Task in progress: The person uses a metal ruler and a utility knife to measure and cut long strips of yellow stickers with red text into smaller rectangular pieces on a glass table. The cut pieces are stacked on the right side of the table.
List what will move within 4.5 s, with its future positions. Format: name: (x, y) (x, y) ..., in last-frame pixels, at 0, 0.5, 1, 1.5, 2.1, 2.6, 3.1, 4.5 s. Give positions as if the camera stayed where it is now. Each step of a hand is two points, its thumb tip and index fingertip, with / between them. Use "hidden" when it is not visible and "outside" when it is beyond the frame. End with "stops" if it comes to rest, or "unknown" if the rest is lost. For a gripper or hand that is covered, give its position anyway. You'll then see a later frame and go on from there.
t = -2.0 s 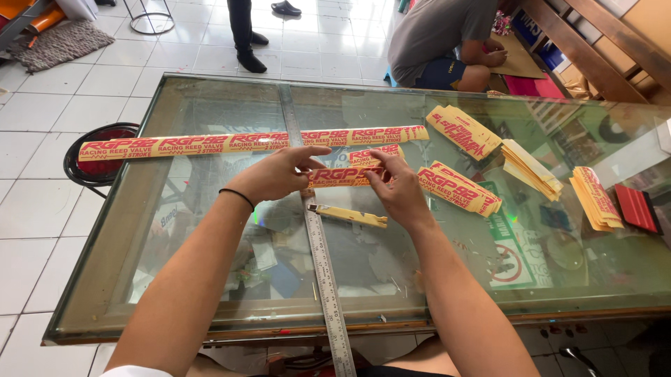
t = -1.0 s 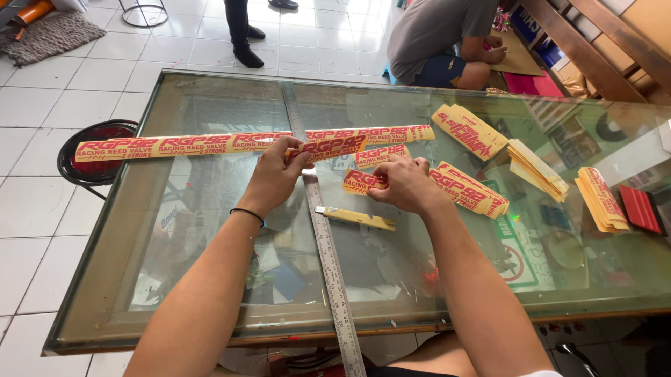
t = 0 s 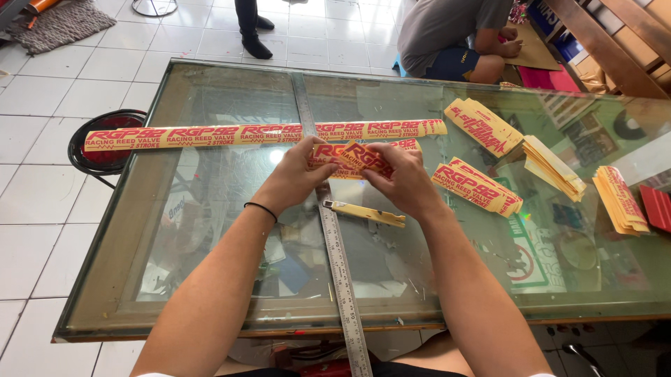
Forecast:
small bunch of yellow RGP92 stickers: (344, 157) (339, 158) (341, 157) (336, 147) (329, 143) (345, 158) (352, 150) (356, 166)
yellow RGP92 sticker piece: (398, 148) (382, 153) hidden hidden hidden hidden hidden hidden
yellow RGP92 sticker piece: hidden hidden hidden (371, 170) (390, 154) hidden hidden hidden
left hand: (338, 171)/(334, 152) (327, 161)/(326, 149) (332, 163)/(328, 154) (327, 154)/(326, 143) (314, 146)/(314, 137) (333, 164)/(335, 154) (319, 145)/(328, 131) (337, 178)/(341, 154)
right hand: (362, 174)/(367, 148) (380, 165)/(381, 146) (366, 159)/(367, 134) (371, 176)/(379, 146) (399, 172)/(395, 147) (360, 170)/(350, 146) (375, 148)/(373, 165) (358, 187)/(356, 152)

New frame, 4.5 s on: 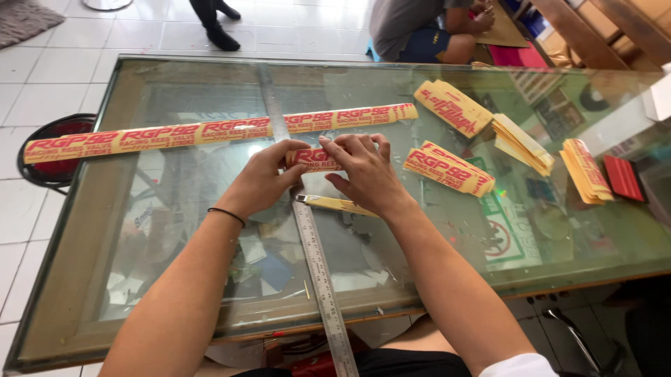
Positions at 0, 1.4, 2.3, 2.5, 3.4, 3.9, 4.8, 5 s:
yellow utility knife: (338, 205) (338, 205) (336, 187) (323, 196) (339, 184) (340, 191) (371, 169) (364, 180)
long metal ruler: (302, 212) (302, 212) (302, 212) (305, 219) (348, 205) (349, 205) (336, 211) (329, 206)
long yellow sticker strip with red text: (225, 130) (225, 130) (230, 128) (227, 130) (213, 146) (201, 181) (194, 212) (195, 212)
small bunch of yellow RGP92 stickers: (323, 159) (439, 162) (449, 171) stops
left hand: (306, 172)/(309, 148) (426, 175)/(435, 148) (257, 139)/(253, 121) (263, 138)/(257, 122) (255, 140)/(248, 141) (261, 219)/(258, 182) (331, 197)/(318, 162) (333, 208)/(323, 172)
right hand: (330, 180)/(323, 144) (437, 178)/(450, 151) (344, 198)/(345, 184) (307, 218)/(330, 199) (335, 203)/(352, 196) (340, 204)/(353, 193) (366, 176)/(371, 175) (364, 184)/(362, 181)

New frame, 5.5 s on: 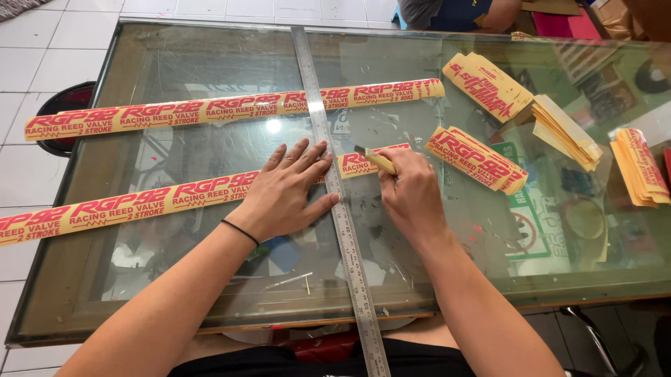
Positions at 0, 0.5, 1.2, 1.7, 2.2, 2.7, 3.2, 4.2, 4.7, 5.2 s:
yellow utility knife: (382, 162) (387, 148) (370, 157) (358, 170) (348, 183) (369, 205) (373, 138) (333, 195) (338, 171) (347, 162)
long metal ruler: (332, 180) (336, 179) (340, 184) (340, 184) (340, 184) (340, 184) (340, 184) (338, 196) (323, 194) (319, 185)
long yellow sticker strip with red text: (199, 193) (200, 193) (200, 193) (200, 193) (200, 193) (200, 193) (200, 193) (177, 196) (220, 192) (220, 192)
yellow RGP92 sticker piece: hidden hidden hidden hidden hidden (378, 163) (380, 135) (405, 121) stops
left hand: (335, 200)/(330, 160) (339, 199)/(333, 159) (339, 198)/(334, 159) (339, 198)/(335, 159) (341, 197)/(334, 165) (339, 195)/(335, 163) (339, 196)/(334, 161) (249, 200)/(243, 192) (289, 193)/(281, 174) (320, 191)/(308, 154)
right hand: (380, 163)/(376, 155) (382, 168)/(386, 149) (376, 175)/(368, 177) (365, 184)/(356, 161) (356, 203)/(348, 182) (370, 224)/(380, 195) (373, 153)/(379, 144) (326, 212)/(343, 200) (331, 187)/(342, 183) (348, 177)/(352, 163)

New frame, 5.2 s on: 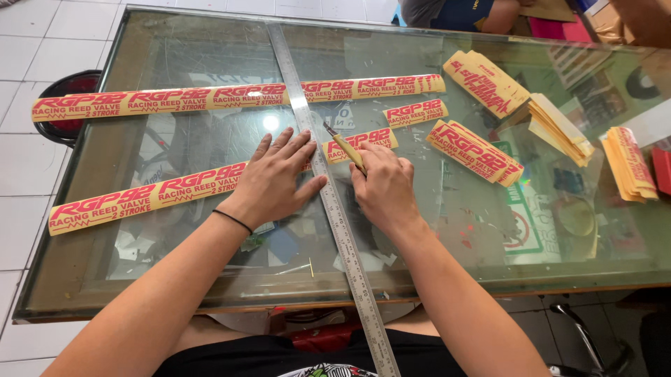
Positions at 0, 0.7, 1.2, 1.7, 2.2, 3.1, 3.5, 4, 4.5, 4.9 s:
yellow utility knife: (350, 153) (349, 154) (349, 154) (366, 142) (355, 146) (337, 165) (344, 185) (354, 145) (326, 183) (320, 192)
yellow RGP92 sticker piece: hidden hidden hidden hidden hidden hidden (361, 145) (369, 137) (389, 138) (389, 138)
left hand: (325, 180)/(313, 144) (326, 180)/(316, 144) (327, 179)/(317, 145) (326, 179)/(317, 144) (328, 179)/(318, 145) (327, 179)/(318, 146) (327, 179)/(319, 146) (328, 178)/(317, 144) (258, 127)/(248, 96) (246, 197)/(237, 180)
right hand: (352, 167)/(355, 154) (350, 170)/(356, 159) (349, 169)/(355, 159) (358, 152)/(362, 137) (358, 166)/(355, 146) (344, 185)/(336, 163) (355, 218)/(345, 192) (356, 158)/(358, 146) (311, 207)/(340, 190) (318, 206)/(336, 197)

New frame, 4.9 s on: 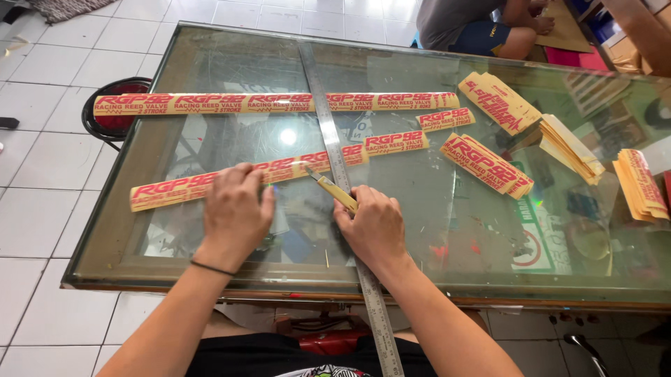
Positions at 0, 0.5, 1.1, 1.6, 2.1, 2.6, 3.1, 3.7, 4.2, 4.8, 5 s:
yellow utility knife: (338, 193) (363, 159) (363, 165) (362, 167) (362, 166) (359, 167) (364, 166) (349, 172) (340, 175) (348, 192) (351, 196)
long metal ruler: (343, 188) (341, 190) (326, 182) (328, 178) stops
long yellow sticker strip with red text: (250, 176) (285, 178) stops
left hand: (270, 192)/(262, 177) (343, 183)/(330, 151) (329, 197)/(323, 168) (332, 194)/(328, 167) (335, 195)/(330, 168) (335, 194)/(329, 166) (335, 195)/(330, 166) stops
right hand: (335, 205)/(352, 198) (364, 173)/(364, 166) (365, 179)/(363, 166) (364, 179)/(363, 168) (364, 180)/(363, 167) (363, 179)/(362, 167) (362, 177)/(361, 168) (354, 185)/(352, 165) (347, 191)/(338, 174) (357, 224)/(350, 197) (361, 228)/(353, 200)

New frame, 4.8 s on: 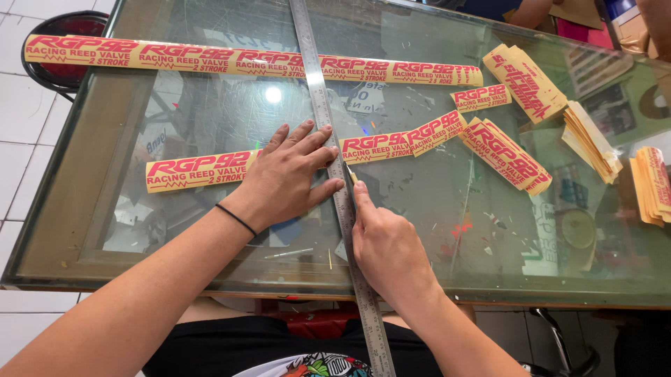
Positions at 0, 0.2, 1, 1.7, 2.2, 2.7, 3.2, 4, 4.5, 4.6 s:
yellow utility knife: (354, 180) (358, 186) (370, 162) (338, 195) (366, 167) (364, 155) stops
long metal ruler: (333, 159) (333, 159) (336, 179) (336, 182) (337, 182) (326, 174) (320, 169) (323, 175) stops
long yellow sticker strip with red text: (278, 162) (278, 162) (235, 165) (283, 156) (327, 161) stops
left hand: (340, 183)/(335, 154) (340, 182)/(335, 154) (329, 167)/(329, 131) (254, 178)/(255, 165) (319, 178)/(310, 139) (327, 191)/(324, 149) stops
right hand: (363, 218)/(356, 186) (368, 224)/(359, 190) (359, 188)/(370, 178) (330, 217)/(349, 195) (362, 189)/(366, 186) (364, 175)/(363, 161) stops

